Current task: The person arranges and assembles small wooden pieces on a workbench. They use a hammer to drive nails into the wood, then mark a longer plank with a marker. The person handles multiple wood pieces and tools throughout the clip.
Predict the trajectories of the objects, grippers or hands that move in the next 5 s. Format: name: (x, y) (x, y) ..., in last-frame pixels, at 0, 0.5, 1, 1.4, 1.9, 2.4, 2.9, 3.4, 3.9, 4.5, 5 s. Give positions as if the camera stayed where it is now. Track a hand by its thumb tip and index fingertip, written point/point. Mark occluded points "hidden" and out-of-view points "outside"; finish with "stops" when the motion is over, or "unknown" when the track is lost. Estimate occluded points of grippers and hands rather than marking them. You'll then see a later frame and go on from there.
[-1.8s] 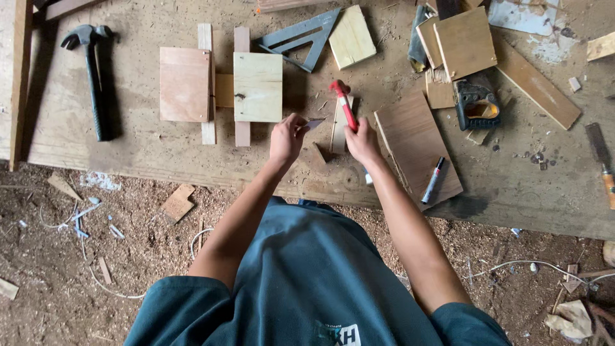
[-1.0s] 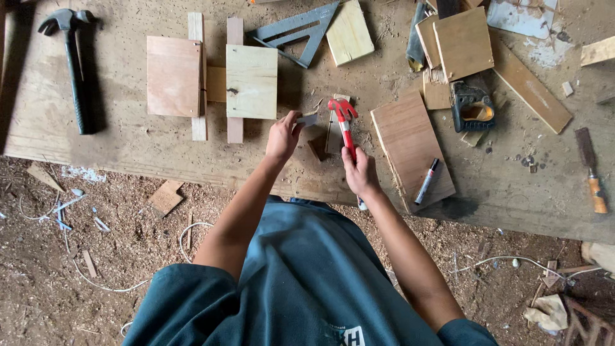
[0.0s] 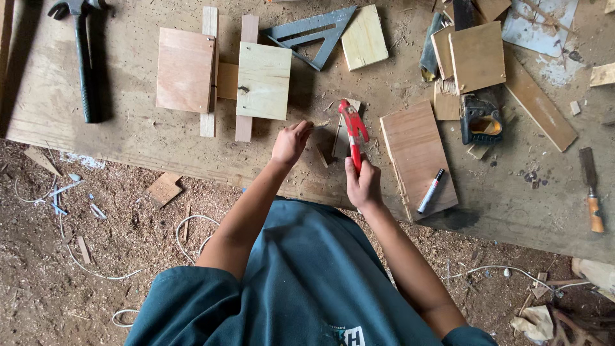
red claw hammer: (355, 149) (340, 151) (351, 149) (344, 151) (358, 146) (347, 150) (334, 150) (339, 149) (349, 149) (348, 128) (347, 128)
small brown tile with clipped corner: (317, 126) (314, 129) (316, 127) (316, 128) (314, 126) (310, 133) (308, 127) (307, 130) (308, 120) (313, 138) (318, 135)
left hand: (312, 131)/(310, 125) (311, 132)/(311, 126) (311, 132)/(310, 126) (311, 132)/(310, 127) (309, 130)/(307, 124) (306, 133)/(305, 127) (303, 131)/(303, 126) (301, 132)/(301, 128) (307, 127)/(307, 118) (312, 130)/(321, 114) (320, 140)/(322, 139)
right hand: (346, 158)/(348, 168) (339, 158)/(344, 171) (343, 156)/(348, 168) (338, 161)/(345, 172) (357, 152)/(351, 163) (344, 155)/(342, 161) (332, 156)/(334, 163) (335, 157)/(335, 163) (342, 157)/(341, 162) (332, 131)/(331, 134) (331, 133)/(332, 133)

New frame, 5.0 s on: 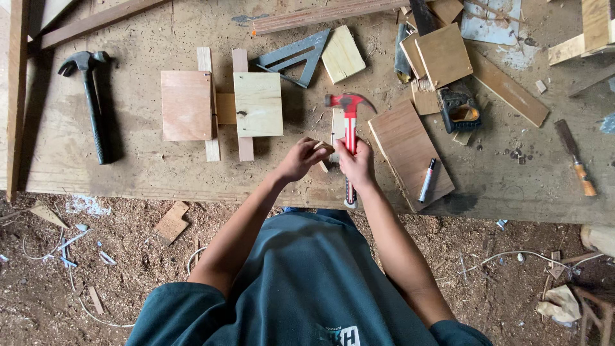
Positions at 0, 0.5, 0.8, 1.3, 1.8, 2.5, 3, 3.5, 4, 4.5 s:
red claw hammer: (351, 137) (343, 156) (342, 156) (348, 153) (347, 154) (343, 152) (343, 152) (362, 165) (354, 156) (340, 159)
small brown tile with clipped corner: (324, 147) (312, 138) (311, 139) (310, 138) (316, 137) (313, 138) (315, 139) (317, 136) (320, 140) (317, 142)
left hand: (326, 151)/(328, 150) (314, 139)/(311, 133) (310, 141)/(308, 136) (307, 138)/(304, 130) (309, 143)/(306, 140) (309, 145)/(305, 144) (309, 145)/(305, 143) (315, 138)/(311, 125) (317, 145)/(311, 141) (317, 143)/(311, 141)
right hand: (336, 144)/(337, 144) (340, 158)/(344, 164) (339, 159)/(345, 164) (342, 154)/(347, 162) (342, 156)/(348, 163) (339, 157)/(345, 164) (343, 158)/(347, 163) (355, 164)/(359, 173) (348, 159)/(353, 164) (337, 160)/(344, 167)

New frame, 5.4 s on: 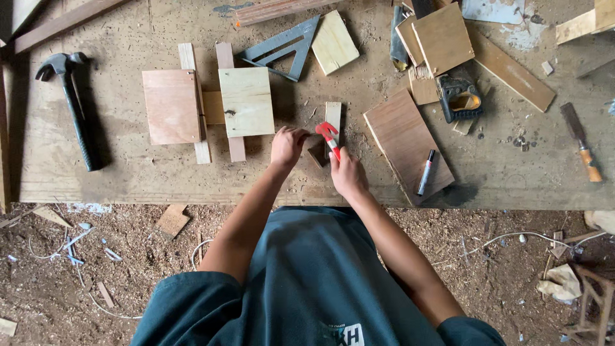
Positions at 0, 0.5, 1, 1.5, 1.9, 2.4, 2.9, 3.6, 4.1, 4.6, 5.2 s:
red claw hammer: (335, 150) (348, 151) (330, 152) (341, 150) (361, 161) (346, 160) (327, 163) (341, 163) (332, 164) (331, 165) (326, 167)
small square tile with one white face: (317, 156) (317, 156) (317, 156) (317, 156) (325, 156) (310, 147) (296, 149) (301, 149) (298, 148) stops
left hand: (305, 138)/(307, 136) (309, 142)/(309, 135) (304, 138)/(304, 134) (303, 130)/(297, 123) (324, 158)/(320, 133) (304, 149)/(302, 144) stops
right hand: (332, 155)/(339, 159) (341, 153)/(348, 163) (325, 154)/(331, 157) (333, 149)/(340, 157) (353, 164)/(359, 172) (340, 163)/(346, 170) (323, 167)/(331, 171) (335, 165)/(340, 172) (330, 167)/(337, 170) (328, 168)/(333, 171) (321, 167)/(326, 172)

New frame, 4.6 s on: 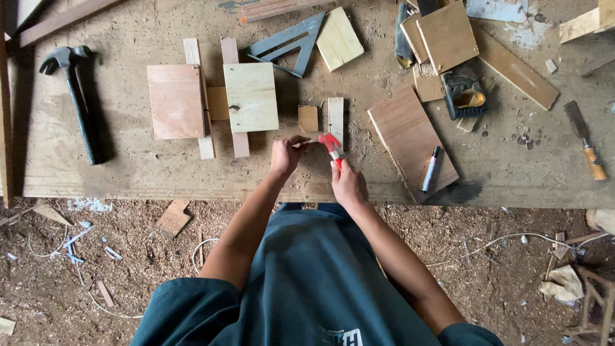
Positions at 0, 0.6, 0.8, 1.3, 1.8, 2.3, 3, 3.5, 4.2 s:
red claw hammer: (337, 160) (332, 162) (323, 161) (357, 157) (337, 160) (332, 155) (370, 156) (380, 142) (380, 142)
small square tile with one white face: (306, 143) (304, 146) (298, 146) (305, 140) (307, 145) (306, 146) (306, 148) (303, 152) (278, 143)
left hand: (307, 143)/(308, 137) (307, 144)/(306, 138) (308, 146)/(307, 138) (302, 142)/(303, 126) (301, 150)/(299, 145) (302, 152)/(298, 147) (300, 153)/(296, 149) (295, 156)/(293, 152) (277, 152)/(270, 151)
right hand: (333, 163)/(339, 166) (327, 162)/(332, 167) (322, 165)/(329, 170) (351, 160)/(356, 169) (332, 161)/(338, 163) (330, 158)/(336, 160) (366, 161)/(371, 162) (351, 148)/(359, 143) (300, 128)/(320, 117)

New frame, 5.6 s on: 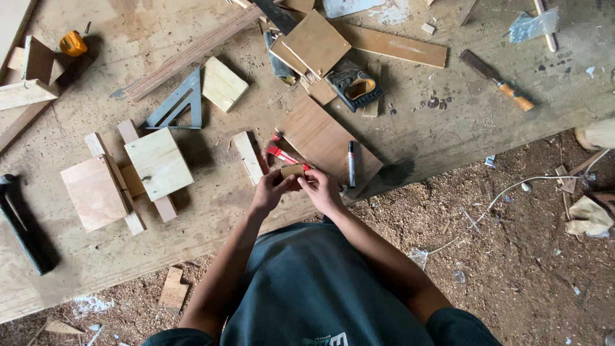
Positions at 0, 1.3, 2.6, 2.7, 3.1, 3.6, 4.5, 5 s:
small brown tile with clipped corner: (293, 172) (289, 153) (149, 234) (143, 234) (133, 216) (137, 215) (134, 223) (132, 222)
small square tile with one white face: (289, 174) (291, 159) (164, 222) (157, 223) (107, 242) (104, 236) (128, 231) (121, 233)
short weathered wood strip: (372, 96) (382, 112) (232, 161) stops
left hand: (292, 177)/(292, 179) (290, 155)/(286, 152) (164, 223)/(165, 220) (157, 224)/(157, 221) (93, 242)/(98, 227) (110, 234)/(100, 234) (122, 231)/(124, 227) (116, 234)/(117, 229)
right hand: (300, 179)/(305, 174) (343, 110)/(352, 108) (171, 222)/(176, 217) (167, 221)/(172, 217) (162, 207)/(166, 205) (162, 209)/(169, 207) (161, 216)/(167, 214) (158, 215)/(164, 211)

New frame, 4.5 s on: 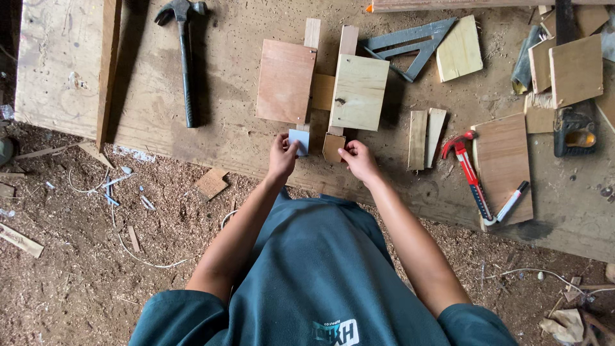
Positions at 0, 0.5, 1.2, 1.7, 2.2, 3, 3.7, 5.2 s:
small brown tile with clipped corner: (333, 148) (335, 146) (333, 144) (336, 144) (335, 145) (335, 145) (336, 144) (365, 163)
small square tile with one white face: (299, 142) (300, 143) (301, 144) (300, 142) (300, 145) (301, 143) (302, 141) (253, 145)
wooden assembly of two panels on slats: (322, 89) (322, 89) (322, 89) (322, 89) (322, 89) (322, 89) (322, 89) (337, 53)
left hand: (297, 139)/(295, 134) (299, 142)/(295, 135) (299, 142)/(298, 139) (298, 142)/(298, 140) (299, 143)/(298, 139) (299, 142)/(296, 136) (300, 139)/(301, 140) (295, 118)/(289, 111)
right hand: (340, 150)/(344, 151) (341, 148)/(344, 147) (340, 147)/(340, 150) (342, 146)/(343, 151) (341, 147)/(343, 150) (341, 146)/(343, 148) (341, 145)/(344, 147) (377, 60)/(386, 55)

